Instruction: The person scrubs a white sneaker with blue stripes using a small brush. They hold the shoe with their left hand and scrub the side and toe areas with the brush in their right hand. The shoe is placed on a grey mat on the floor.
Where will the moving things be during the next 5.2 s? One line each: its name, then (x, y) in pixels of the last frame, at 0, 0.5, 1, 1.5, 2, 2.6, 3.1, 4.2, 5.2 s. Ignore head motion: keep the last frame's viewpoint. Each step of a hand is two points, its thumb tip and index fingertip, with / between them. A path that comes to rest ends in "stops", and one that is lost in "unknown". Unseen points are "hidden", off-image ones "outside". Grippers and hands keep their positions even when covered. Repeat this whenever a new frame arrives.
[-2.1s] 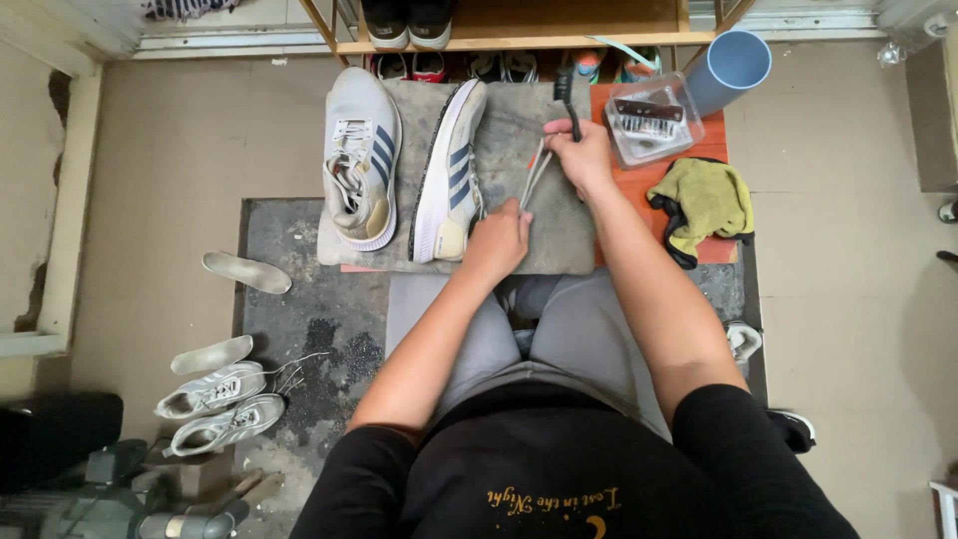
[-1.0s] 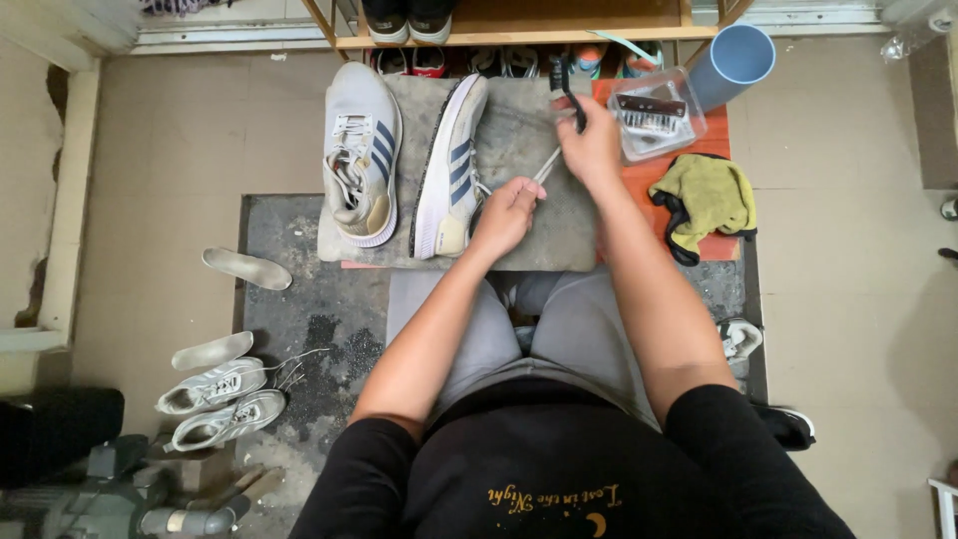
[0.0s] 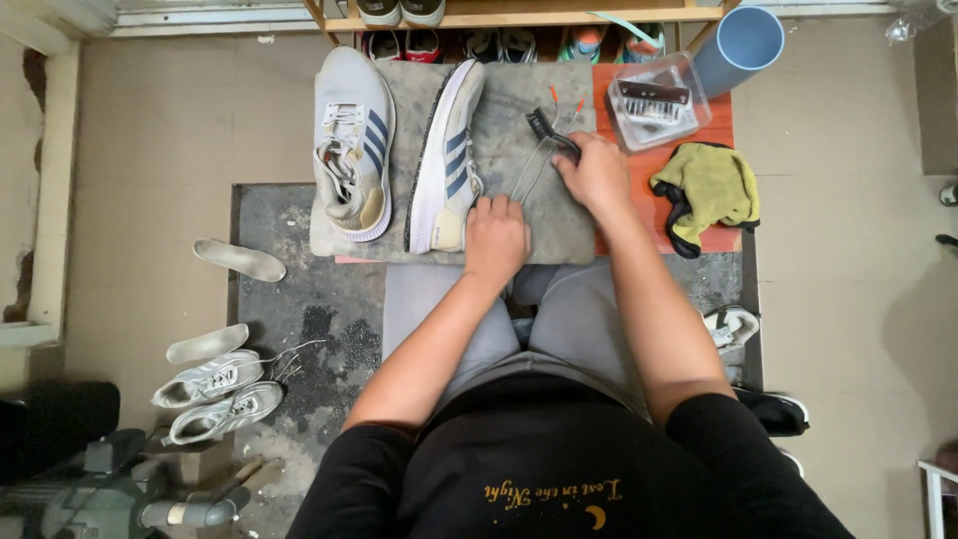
white sneaker with blue stripes: (446, 157) (446, 157) (446, 157) (446, 157) (446, 157) (446, 157) (446, 157) (446, 157) (507, 169)
small black brush: (557, 139) (539, 140) (538, 139) (553, 165) (547, 185) (559, 177) (560, 181) (577, 139) (678, 133)
left hand: (518, 223)/(514, 220) (511, 218)/(515, 209) (510, 218)/(512, 216) (510, 217)/(512, 215) (512, 217)/(511, 218) (512, 218)/(512, 221) (512, 220)/(511, 221) (512, 229)/(513, 206) (468, 232)/(447, 167)
right hand: (557, 160)/(563, 142) (542, 160)/(544, 136) (547, 150)/(548, 119) (558, 165)/(563, 163) (549, 187)/(552, 182) (565, 181)/(571, 178) (560, 185)/(567, 182) (580, 146)/(591, 145) (696, 141)/(715, 146)

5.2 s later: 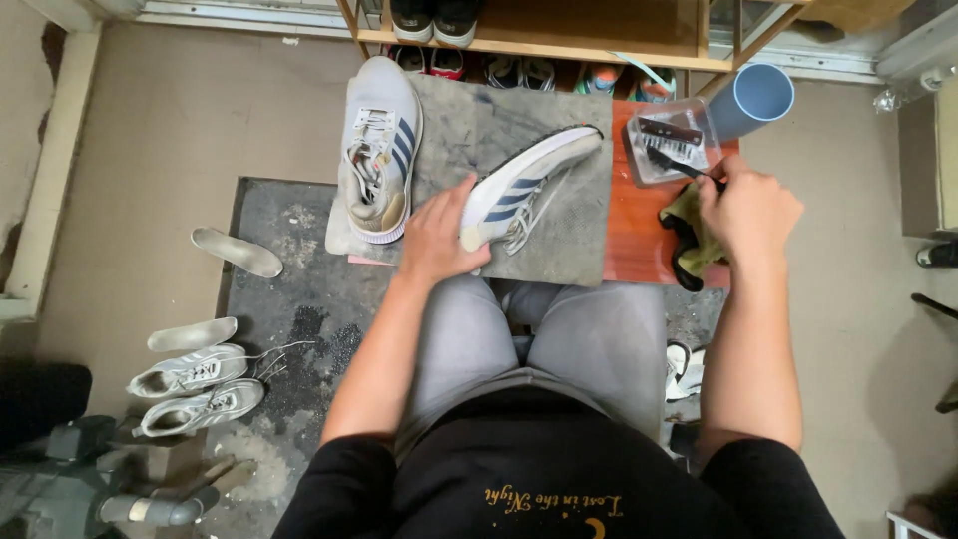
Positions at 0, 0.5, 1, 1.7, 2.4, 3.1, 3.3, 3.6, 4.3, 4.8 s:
small black brush: (690, 171) (696, 143) (605, 157) (596, 157) (565, 188) (594, 175) (536, 217) (531, 204) (503, 230) (489, 256)
left hand: (483, 243)/(472, 178) (503, 243)/(474, 180) (502, 237)/(473, 182) (502, 234)/(473, 182) (503, 234)/(473, 182) (500, 233)/(470, 180) (500, 227)/(472, 175) (457, 186)/(466, 174) (441, 177)/(456, 171) (459, 190)/(456, 180)
right hand: (707, 179)/(724, 186) (725, 152)/(740, 173) (628, 157)/(633, 157) (607, 166)/(623, 170) (572, 198)/(591, 205) (601, 188)/(615, 197) (543, 222)/(562, 228) (536, 210)/(556, 219) (515, 237)/(544, 242) (498, 257)/(526, 260)

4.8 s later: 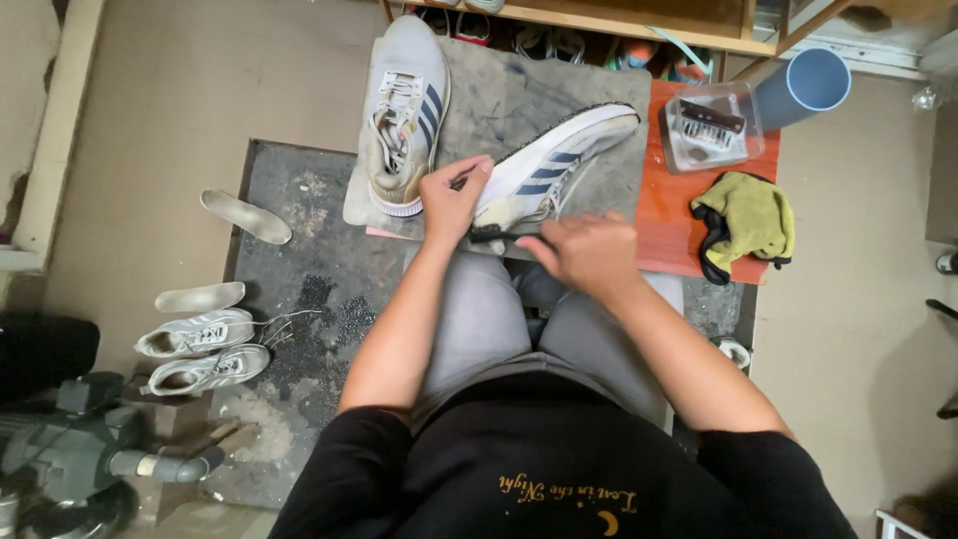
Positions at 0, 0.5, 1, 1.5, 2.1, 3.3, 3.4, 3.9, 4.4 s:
white sneaker with blue stripes: (551, 171) (552, 174) (550, 176) (547, 178) (547, 179) (552, 173) (551, 172) (542, 167) (560, 154)
small black brush: (516, 237) (523, 234) (529, 230) (527, 236) (565, 207) (663, 169) (664, 175) (668, 172) (631, 154)
left hand: (488, 165)/(485, 155) (493, 170)/(488, 162) (492, 170)/(489, 163) (493, 169)/(490, 163) (492, 169)/(489, 163) (535, 243)/(512, 172) (516, 226)/(508, 171) (490, 192)/(482, 160) (534, 224)/(542, 165)
right hand: (525, 238)/(555, 243) (534, 244)/(566, 253) (538, 242)/(570, 252) (539, 247)/(571, 257) (576, 224)/(602, 232) (656, 197)/(655, 194) (655, 209)/(656, 199) (669, 200)/(674, 193) (646, 173)/(645, 157)

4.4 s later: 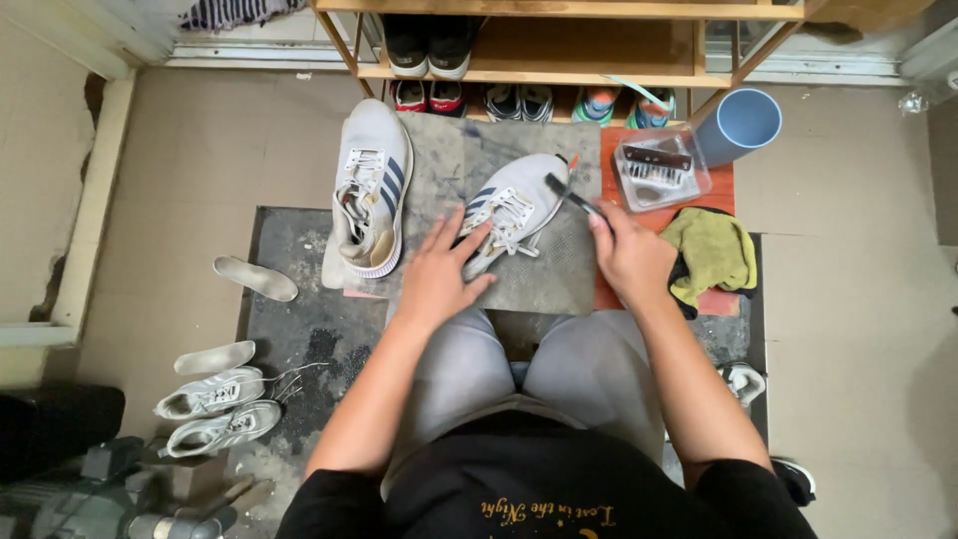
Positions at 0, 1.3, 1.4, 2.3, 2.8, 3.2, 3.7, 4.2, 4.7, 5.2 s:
small black brush: (581, 204) (518, 215) (548, 192) (520, 195) (503, 225) (552, 186) (527, 213) (569, 174) (576, 168) (564, 204)
left hand: (489, 279)/(490, 225) (488, 269)/(494, 241) (487, 271)/(493, 243) (483, 271)/(489, 246) (485, 269)/(489, 245) (486, 269)/(489, 245) (485, 271)/(488, 246) (485, 270)/(489, 247) (485, 271)/(489, 246) (493, 257)/(485, 221)
right hand: (596, 220)/(596, 204) (531, 222)/(547, 229) (554, 198)/(573, 208) (525, 198)/(546, 202) (517, 228)/(535, 230) (558, 191)/(582, 199) (539, 218)/(561, 221) (574, 187)/(598, 195) (580, 185)/(603, 192) (575, 214)/(593, 219)

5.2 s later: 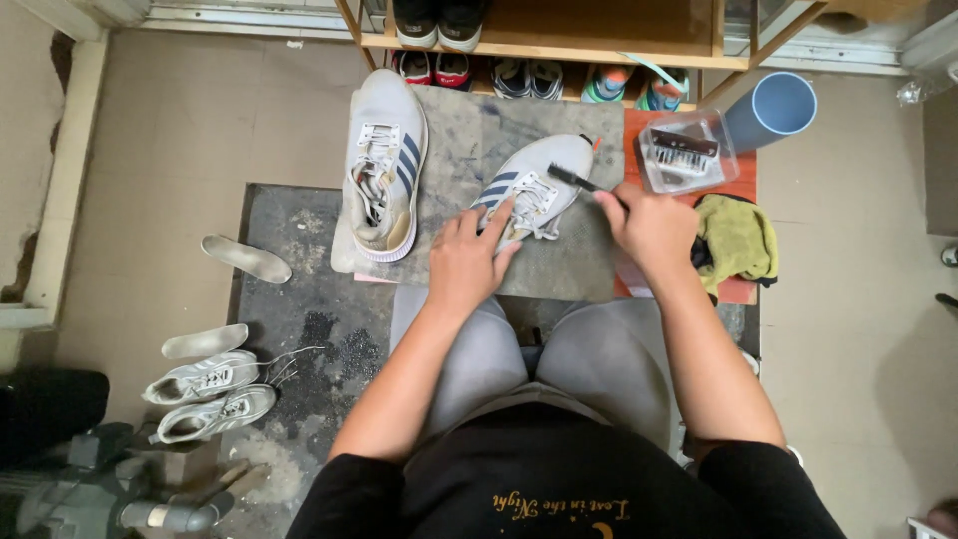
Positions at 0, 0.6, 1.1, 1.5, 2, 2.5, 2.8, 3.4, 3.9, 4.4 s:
small black brush: (588, 187) (698, 190) (705, 179) (703, 185) (708, 182) (590, 204) (591, 195) (600, 188) (602, 209) (581, 187)
left hand: (517, 242)/(510, 204) (513, 239)/(519, 213) (519, 248)/(516, 212) (518, 250)/(518, 213) (519, 248)/(519, 214) (520, 248)/(519, 215) (518, 248)/(518, 216) (517, 247)/(515, 219) (510, 251)/(513, 219) (510, 240)/(534, 223)
right hand: (601, 198)/(618, 203) (714, 208)/(724, 202) (732, 181)/(735, 187) (720, 201)/(732, 202) (725, 200)/(737, 204) (607, 213)/(627, 222) (606, 204)/(628, 215) (613, 198)/(629, 208) (618, 228)/(617, 223) (598, 206)/(577, 190)

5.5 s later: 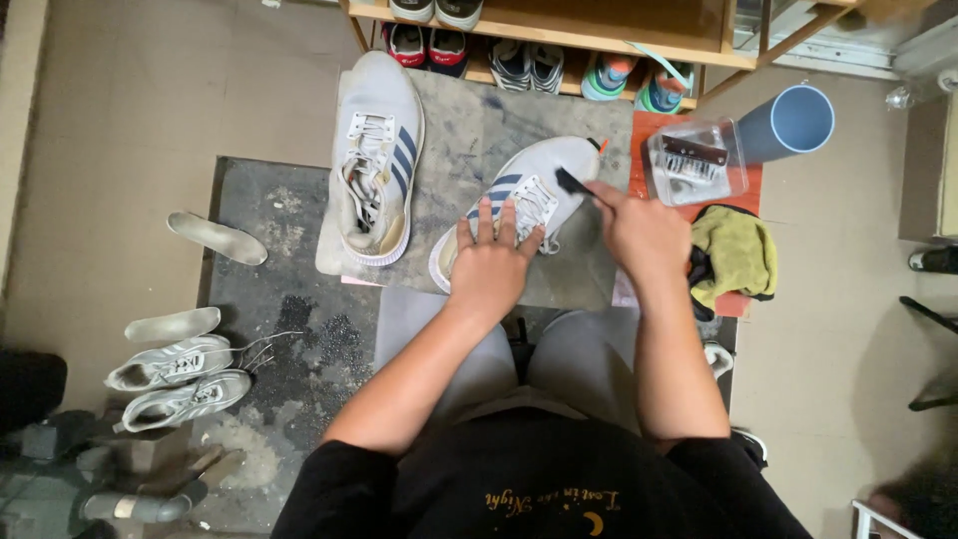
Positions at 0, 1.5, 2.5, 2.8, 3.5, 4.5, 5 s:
white sneaker with blue stripes: (522, 202) (521, 199) (540, 175) (547, 174) (531, 194) stops
small black brush: (585, 190) (573, 184) (619, 206) (617, 209) (596, 216) (598, 180) (615, 157)
left hand: (518, 253)/(540, 234) (516, 250)/(538, 231) (524, 221)/(553, 204) (525, 222)/(555, 201) (516, 248)/(535, 213) (521, 245)/(542, 214) (521, 242)/(544, 214)
right hand: (594, 202)/(582, 188) (586, 197)/(571, 183) (622, 232)/(627, 201) (625, 236)/(624, 209) (611, 240)/(605, 222) (608, 194)/(631, 204) (624, 173)/(646, 187)

